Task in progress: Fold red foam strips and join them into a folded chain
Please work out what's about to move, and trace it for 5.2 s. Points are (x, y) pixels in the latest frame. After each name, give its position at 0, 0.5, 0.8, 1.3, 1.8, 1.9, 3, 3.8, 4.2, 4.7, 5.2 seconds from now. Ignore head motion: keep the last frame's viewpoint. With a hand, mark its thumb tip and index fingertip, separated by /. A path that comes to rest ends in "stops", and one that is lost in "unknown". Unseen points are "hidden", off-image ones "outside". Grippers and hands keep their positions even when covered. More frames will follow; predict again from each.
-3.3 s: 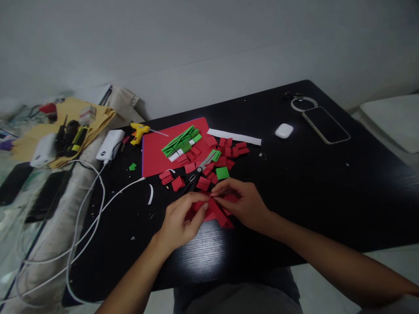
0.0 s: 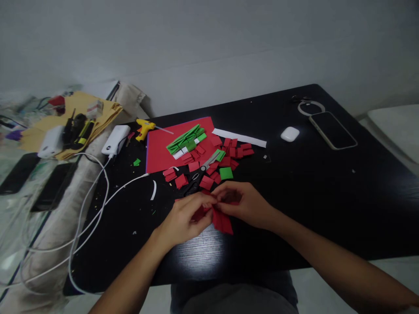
creased red folded piece: (218, 215) (218, 208) (219, 206) (220, 205) (219, 206) (219, 205) (217, 214) (220, 213) (217, 214) (218, 215) (217, 206)
left hand: (211, 210)/(217, 203) (208, 204)/(212, 193) (210, 201)/(212, 201) stops
right hand: (215, 207)/(211, 198) (215, 200)/(212, 191) (215, 198)/(212, 192) (216, 202)/(214, 197) (216, 200)/(215, 196) (216, 199)/(216, 196) (216, 199)/(215, 200) (216, 200)/(215, 201) (214, 200)/(217, 199) (216, 200)/(215, 199) (216, 193)/(217, 190)

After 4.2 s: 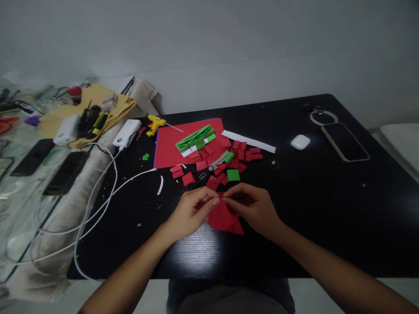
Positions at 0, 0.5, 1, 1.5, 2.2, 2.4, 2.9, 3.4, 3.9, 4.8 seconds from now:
creased red folded piece: (223, 215) (224, 215) (224, 207) (222, 206) (217, 205) (217, 202) (217, 191) (214, 193) (218, 190) (220, 206)
left hand: (219, 200)/(219, 204) (218, 200)/(219, 205) (217, 199)/(218, 202) (216, 197)/(217, 201) (215, 191)/(215, 196) (217, 188)/(215, 191) (216, 189)/(214, 182) (217, 198)/(215, 184) (218, 194)/(216, 181) (208, 205)/(212, 200)
right hand: (222, 200)/(224, 199) (223, 200)/(222, 199) (224, 193)/(224, 191) (222, 196)/(223, 191) (222, 195)/(225, 190) (221, 197)/(226, 191) (223, 191)/(226, 187) (219, 202)/(216, 194) (220, 198)/(226, 197) (227, 203)/(225, 204)

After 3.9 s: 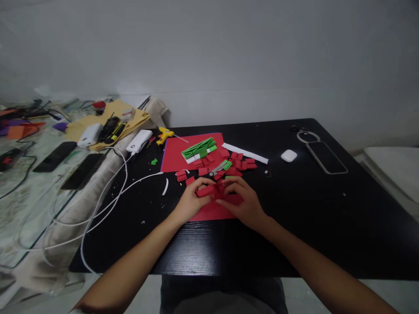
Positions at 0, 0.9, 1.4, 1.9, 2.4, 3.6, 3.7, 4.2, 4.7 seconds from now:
creased red folded piece: (217, 192) (218, 206) (219, 207) (219, 211) (220, 212) (218, 213) (218, 216) (219, 221) (220, 222)
left hand: (216, 196)/(215, 185) (207, 207)/(211, 201) (209, 209)/(215, 204) (213, 202)/(213, 201) (215, 207)/(214, 204) (216, 204)/(218, 205) (216, 206)/(218, 207) (216, 209)/(216, 209) (216, 217)/(215, 211)
right hand: (218, 199)/(224, 198) (224, 204)/(223, 204) (221, 209)/(219, 200) (226, 207)/(218, 206) (220, 212)/(217, 205) (228, 207)/(218, 203) (226, 205)/(218, 202) (224, 212)/(218, 212) (223, 211)/(219, 214)

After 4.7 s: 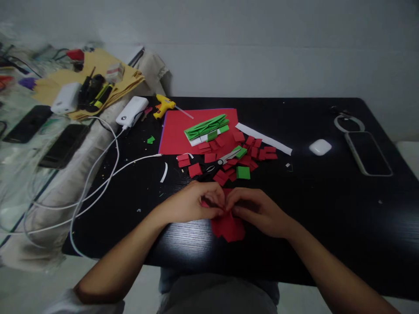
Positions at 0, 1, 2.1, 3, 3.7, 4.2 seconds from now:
left hand: (222, 215)/(222, 208) (223, 211)/(224, 208) (225, 209)/(226, 211) (221, 205)/(223, 207) (226, 205)/(223, 207) (225, 208)/(226, 211)
right hand: (232, 209)/(226, 212) (234, 206)/(229, 208) (234, 204)/(230, 205) (234, 211)/(228, 197) stops

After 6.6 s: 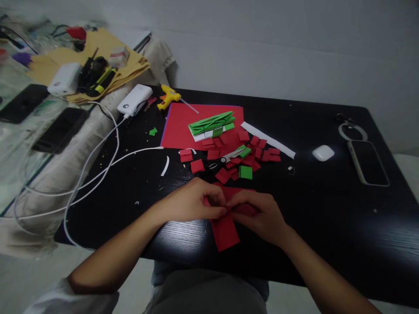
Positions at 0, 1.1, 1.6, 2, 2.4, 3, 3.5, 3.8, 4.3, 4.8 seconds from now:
creased red folded piece: (225, 224) (225, 223) (222, 211) (221, 212) (226, 199) (228, 195) (228, 193) (228, 198) (234, 182) (234, 184)
left hand: (224, 212)/(223, 214) (220, 210)/(222, 212) (208, 202)/(229, 200) (223, 208)/(215, 204) (227, 196)/(217, 193) (226, 192)/(223, 182) (228, 195)/(227, 191) (219, 188)/(229, 190) (216, 179)/(217, 177) (231, 189)/(221, 194)
right hand: (227, 213)/(228, 208) (230, 212)/(224, 210) (229, 211)/(231, 207) (228, 213)/(229, 207) (232, 199)/(234, 192) (232, 195)/(237, 182) (232, 196)/(238, 180) (245, 182)/(241, 185) (237, 187)/(235, 188) (234, 191)/(230, 185)

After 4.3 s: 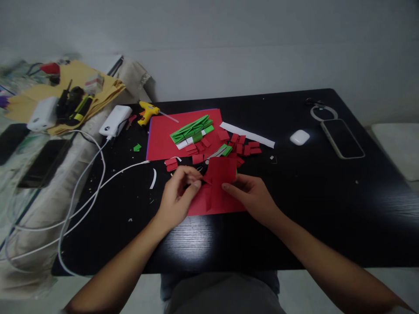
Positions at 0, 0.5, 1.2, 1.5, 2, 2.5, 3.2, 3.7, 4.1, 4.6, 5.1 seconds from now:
creased red folded piece: (219, 181) (219, 183) (215, 186) (213, 186) (213, 186) (205, 180) (220, 185) (220, 187) (220, 185) (220, 179) (219, 186)
left hand: (201, 182)/(202, 180) (217, 189)/(210, 195) (218, 189)/(214, 193) (219, 189)/(210, 194) (219, 191)/(212, 195) (211, 184)/(204, 190) (216, 189)/(211, 194) (214, 188)/(211, 193) (214, 187)/(211, 193) (210, 184)/(208, 188) (215, 187)/(209, 193)
right hand: (222, 186)/(222, 187) (219, 190)/(216, 185) (218, 191)/(218, 194) (218, 191)/(218, 194) (218, 192)/(218, 196) (221, 188)/(222, 193) (219, 188)/(215, 184) (218, 189)/(215, 186) (218, 189)/(215, 185) (222, 185)/(219, 183) (218, 190)/(217, 187)

